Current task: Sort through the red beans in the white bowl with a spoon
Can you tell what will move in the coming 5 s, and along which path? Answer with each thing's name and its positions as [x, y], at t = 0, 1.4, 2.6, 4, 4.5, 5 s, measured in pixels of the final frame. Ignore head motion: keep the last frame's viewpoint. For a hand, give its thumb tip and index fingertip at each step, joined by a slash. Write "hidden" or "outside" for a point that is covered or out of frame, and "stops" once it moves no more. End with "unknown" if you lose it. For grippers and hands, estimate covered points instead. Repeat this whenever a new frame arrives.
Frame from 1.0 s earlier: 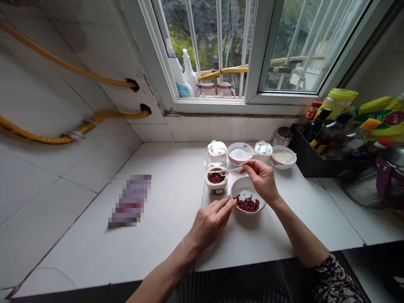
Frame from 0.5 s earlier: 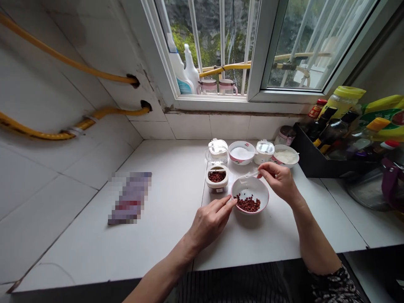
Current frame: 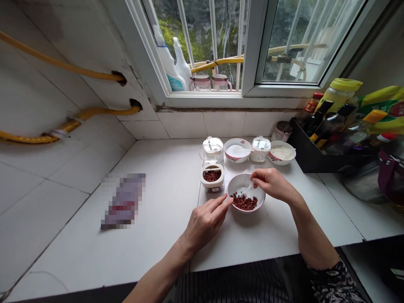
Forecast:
small white plastic spoon: [249, 186] [242, 184] [243, 183] [223, 168] [244, 183] [243, 182]
right hand: [253, 179]/[251, 185] [249, 175]/[247, 178] [249, 176]/[246, 180] [238, 170]/[232, 171] [250, 178]/[246, 181] [250, 175]/[248, 178]

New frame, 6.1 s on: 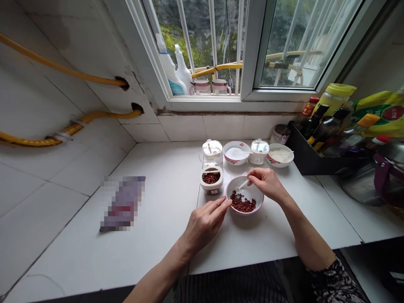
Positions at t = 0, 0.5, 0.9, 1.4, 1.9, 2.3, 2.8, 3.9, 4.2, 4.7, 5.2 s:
small white plastic spoon: [242, 184] [243, 184] [241, 188] [241, 189] [244, 187] [244, 190] [244, 191] [244, 189] [245, 192] [245, 194] [244, 188]
right hand: [250, 177]/[247, 180] [249, 176]/[247, 180] [247, 179]/[245, 183] [247, 179]/[245, 183] [249, 179]/[248, 182] [249, 181]/[247, 184] [247, 183]/[247, 185] [250, 179]/[249, 183] [249, 184]/[249, 187] [248, 186]/[249, 189] [250, 179]/[250, 180]

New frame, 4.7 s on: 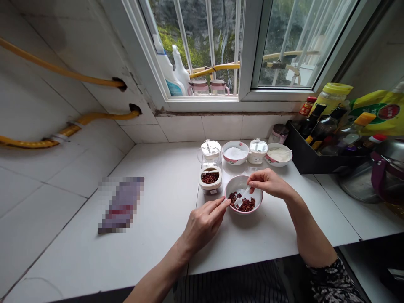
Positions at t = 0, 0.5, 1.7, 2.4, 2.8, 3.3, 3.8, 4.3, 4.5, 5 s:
small white plastic spoon: [244, 194] [243, 187] [252, 191] [245, 188] [242, 192] [244, 188] [239, 177] [223, 173] [243, 175] [242, 186]
right hand: [247, 185]/[248, 188] [249, 178]/[249, 179] [256, 181]/[254, 188] [251, 180]/[249, 185] [247, 183]/[246, 188] [249, 179]/[248, 182] [247, 169]/[248, 171] [237, 172]/[231, 175] [254, 167]/[251, 169] [248, 177]/[245, 182]

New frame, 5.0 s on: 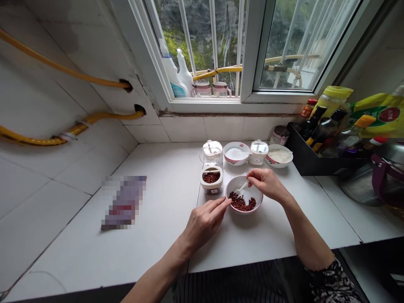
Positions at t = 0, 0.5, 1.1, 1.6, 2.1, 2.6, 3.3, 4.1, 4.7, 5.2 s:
small white plastic spoon: [243, 186] [246, 183] [241, 188] [243, 185] [234, 168] [238, 171] [243, 184] [239, 188] [243, 187] [243, 187]
right hand: [249, 178]/[246, 182] [252, 176]/[249, 179] [246, 178]/[244, 182] [248, 176]/[248, 179] [243, 162]/[243, 165] [250, 166]/[246, 167] [250, 175]/[247, 178] [244, 178]/[244, 181] [246, 179]/[246, 182] [248, 177]/[247, 180]

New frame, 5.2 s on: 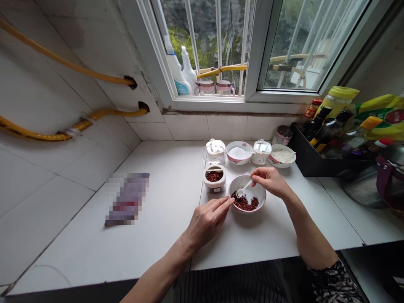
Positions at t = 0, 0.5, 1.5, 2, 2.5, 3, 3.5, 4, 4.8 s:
small white plastic spoon: [246, 186] [235, 167] [241, 186] [244, 184] [242, 186] [244, 183] [243, 192] [244, 188] [244, 181]
right hand: [251, 176]/[250, 180] [245, 161]/[244, 164] [247, 178]/[245, 182] [251, 175]/[249, 178] [248, 177]/[246, 179] [250, 175]/[249, 177] [248, 183]/[247, 185] [250, 178]/[249, 180] [251, 172]/[251, 174]

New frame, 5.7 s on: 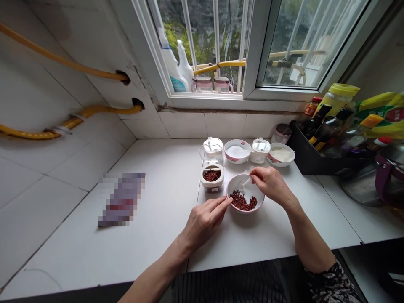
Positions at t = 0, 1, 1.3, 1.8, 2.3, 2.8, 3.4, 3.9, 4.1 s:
small white plastic spoon: [246, 182] [242, 176] [227, 168] [250, 178] [248, 187] [248, 185] [243, 188] [244, 185] [244, 182]
right hand: [254, 176]/[250, 180] [249, 169]/[249, 171] [237, 166]/[234, 167] [258, 170]/[255, 172] [253, 180]/[250, 185] [253, 176]/[251, 181] [249, 179]/[247, 184] [250, 176]/[250, 179] [250, 173]/[251, 176]

